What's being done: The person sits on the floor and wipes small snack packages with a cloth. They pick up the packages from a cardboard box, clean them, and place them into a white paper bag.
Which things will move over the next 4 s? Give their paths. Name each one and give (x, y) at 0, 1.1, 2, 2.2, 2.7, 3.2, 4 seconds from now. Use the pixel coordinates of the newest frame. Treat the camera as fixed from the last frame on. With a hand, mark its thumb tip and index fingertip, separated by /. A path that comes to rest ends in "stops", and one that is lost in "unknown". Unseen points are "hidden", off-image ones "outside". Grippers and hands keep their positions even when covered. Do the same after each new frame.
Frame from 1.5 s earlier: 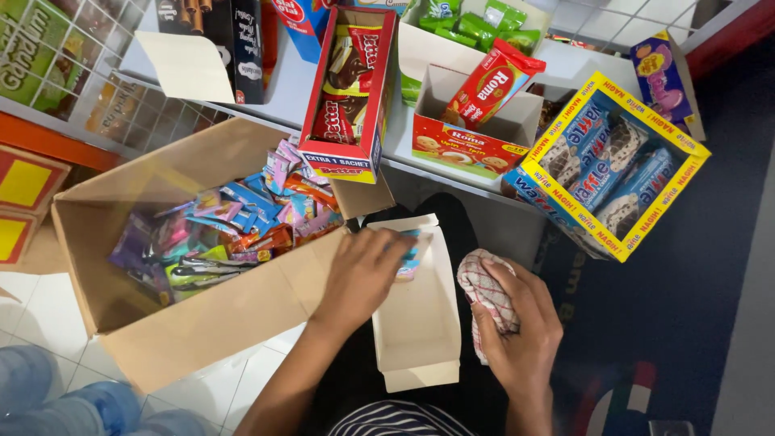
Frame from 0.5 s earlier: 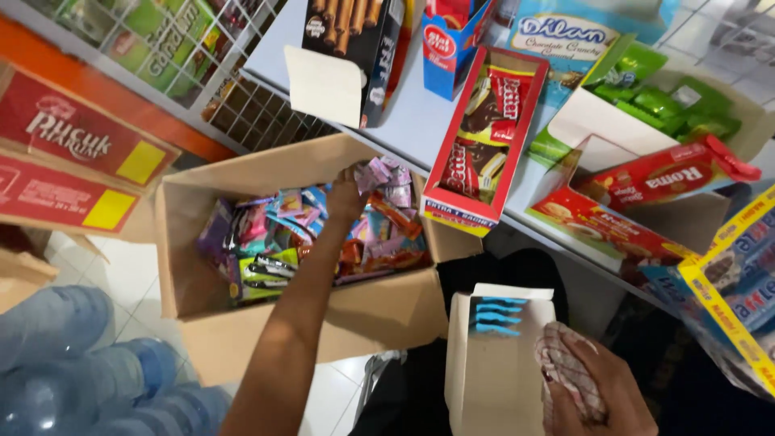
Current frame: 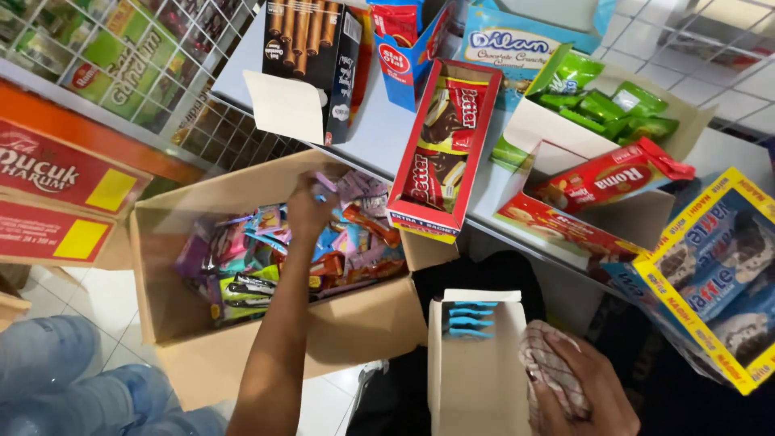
red and white checkered cloth: (553, 369) outside (549, 391) (550, 401) outside outside (462, 425)
blue and pink Dilan snack packet: (327, 185) (410, 371) (423, 347) (454, 371) outside (498, 408) (466, 359)
left hand: (334, 191)/(311, 176) (360, 356)/(391, 281) (344, 352)/(370, 294) (386, 364)/(401, 301) (357, 428)/(436, 348) outside/(496, 361) (433, 416)/(447, 314)
right hand: (543, 372)/(559, 336) outside (551, 399)/(575, 349) (517, 429)/(564, 366) outside/(568, 385) outside outside/(474, 417)

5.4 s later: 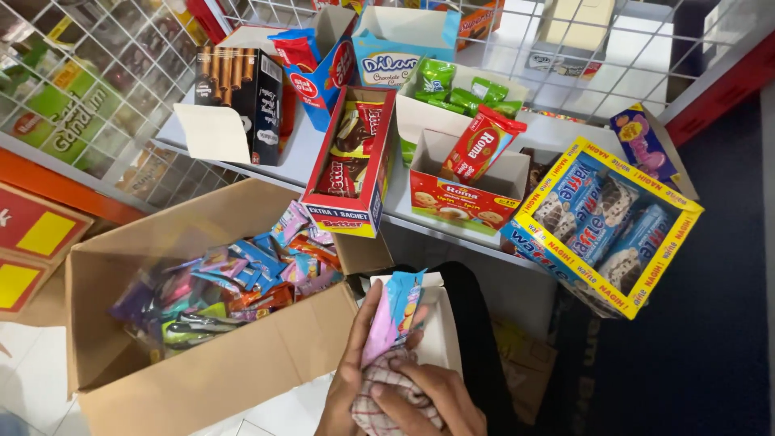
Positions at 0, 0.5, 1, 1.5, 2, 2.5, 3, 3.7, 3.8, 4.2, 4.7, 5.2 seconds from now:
red and white checkered cloth: (390, 394) (401, 375) (407, 369) (431, 309) (433, 355) (395, 401) (516, 380) (469, 362) (468, 367) (481, 370) stops
blue and pink Dilan snack packet: (392, 317) (393, 309) (363, 321) (395, 356) (399, 340) (341, 326) (396, 336) (405, 322) (400, 320) (425, 334) (430, 316) (419, 322)
left hand: (357, 356)/(382, 289) (346, 362)/(385, 296) (344, 350)/(363, 289) (378, 375)/(387, 316) (350, 367)/(390, 308) (353, 361)/(278, 299) (396, 342)/(384, 300) (392, 329)/(387, 302) (389, 325)/(381, 299) (414, 329)/(418, 309) (427, 328)/(425, 309) (425, 313)/(431, 307)
right hand: (388, 411)/(381, 384) (404, 401)/(385, 378) (416, 407)/(390, 363) (432, 337)/(419, 295) (423, 370)/(414, 338) (366, 427)/(395, 367) (512, 385)/(532, 340) (451, 370)/(481, 331) (447, 373)/(473, 338) (459, 370)/(484, 339) stops

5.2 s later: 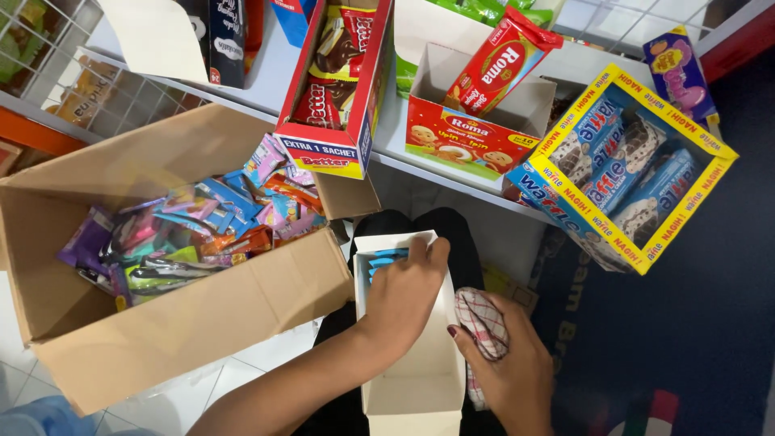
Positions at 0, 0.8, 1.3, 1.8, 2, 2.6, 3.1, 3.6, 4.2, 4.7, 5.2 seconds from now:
red and white checkered cloth: (481, 327) (472, 318) (470, 289) (469, 286) (466, 283) (482, 291) (474, 362) (473, 363) (395, 342) (473, 371) (462, 357)
blue and pink Dilan snack packet: (415, 275) (395, 287) (422, 246) (365, 276) (392, 300) (425, 259) (424, 251) (419, 252) (422, 258) (423, 264) (419, 243)
left hand: (421, 264)/(428, 258) (371, 292)/(362, 276) (418, 266)/(412, 260) (318, 290)/(322, 282) (366, 294)/(369, 286) (408, 255)/(408, 242) (410, 250)/(408, 247) (402, 248)/(411, 236) (407, 263)/(419, 239) (408, 270)/(418, 256) (404, 242)/(424, 216)
right hand: (455, 329)/(484, 295) (446, 325)/(475, 287) (450, 296)/(478, 260) (450, 294)/(478, 257) (448, 292)/(477, 255) (462, 308)/(488, 268) (399, 323)/(421, 270) (397, 320)/(417, 274) (397, 357)/(414, 305) (396, 330)/(417, 282) (398, 313)/(411, 279)

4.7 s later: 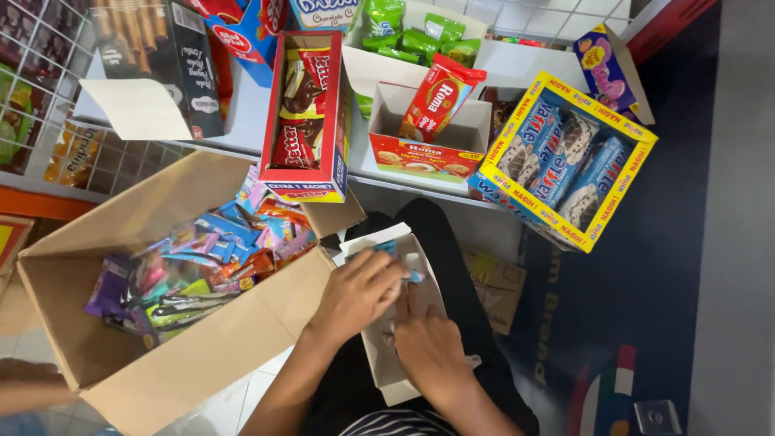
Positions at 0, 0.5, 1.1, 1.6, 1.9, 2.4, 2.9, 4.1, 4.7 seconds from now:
red and white checkered cloth: (470, 361) (460, 349) (476, 329) (448, 324) (472, 319) (444, 321) (465, 298) (355, 358) (351, 354)
blue and pink Dilan snack packet: (412, 275) (406, 255) (404, 259) (397, 256) stops
blue and pink Dilan snack packet: hidden hidden hidden hidden hidden hidden (201, 204) (313, 288) (270, 318)
left hand: (398, 284)/(403, 273) (392, 259)/(405, 235) (391, 265)/(381, 236) (276, 279)/(271, 269) (240, 246)/(254, 232) (281, 242)/(274, 235) (211, 228)/(198, 230) (276, 285)/(314, 222) (220, 316)/(266, 249)
right hand: (399, 335)/(410, 290) (398, 319)/(405, 287) (467, 343)/(477, 286) (449, 335)/(448, 280) (486, 298)/(473, 278) (447, 340)/(448, 286) (477, 305)/(499, 258) (365, 389)/(333, 378) (379, 378)/(330, 370)

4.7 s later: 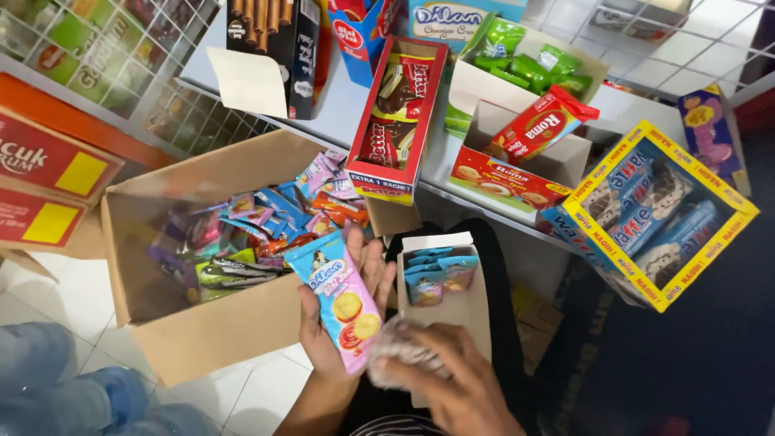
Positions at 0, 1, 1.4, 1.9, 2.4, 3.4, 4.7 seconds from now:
red and white checkered cloth: (406, 354) (417, 364) (463, 327) (483, 285) (471, 313) (430, 373) (435, 345)
blue and pink Dilan snack packet: (338, 300) (386, 283) (401, 310) (432, 313) (430, 317) (414, 301) (369, 282)
left hand: (298, 288)/(343, 234) (370, 297)/(387, 257) (389, 300)/(395, 271) (427, 328)/(434, 290) (403, 330)/(427, 284) (399, 290)/(412, 263) (364, 290)/(372, 253)
right hand: (425, 383)/(386, 364) (425, 386)/(402, 364) (461, 338)/(464, 294) (472, 309)/(476, 271) (462, 335)/(454, 305) (427, 390)/(425, 364) (442, 369)/(420, 338)

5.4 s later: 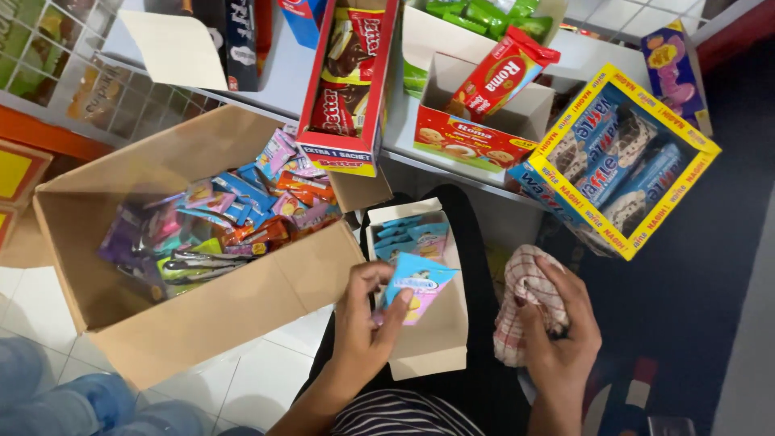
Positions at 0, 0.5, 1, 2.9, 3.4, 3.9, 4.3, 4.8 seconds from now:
red and white checkered cloth: (528, 300) (525, 305) (517, 307) hidden hidden (466, 272) (357, 318) hidden
blue and pink Dilan snack packet: (413, 289) (439, 270) (427, 263) (396, 260) (396, 260) (396, 260) (396, 260) hidden
blue and pink Dilan snack packet: hidden hidden hidden (282, 154) (280, 141) (242, 195) (341, 250) (400, 242)
left hand: (407, 295)/(391, 271) (431, 280)/(434, 260) (425, 266)/(434, 246) (287, 167)/(272, 145) (284, 156)/(255, 138) (213, 204)/(242, 173) (317, 254)/(326, 214) (326, 261)/(394, 183)
right hand: (528, 306)/(543, 268) (520, 309)/(535, 270) (511, 310)/(526, 272) unknown

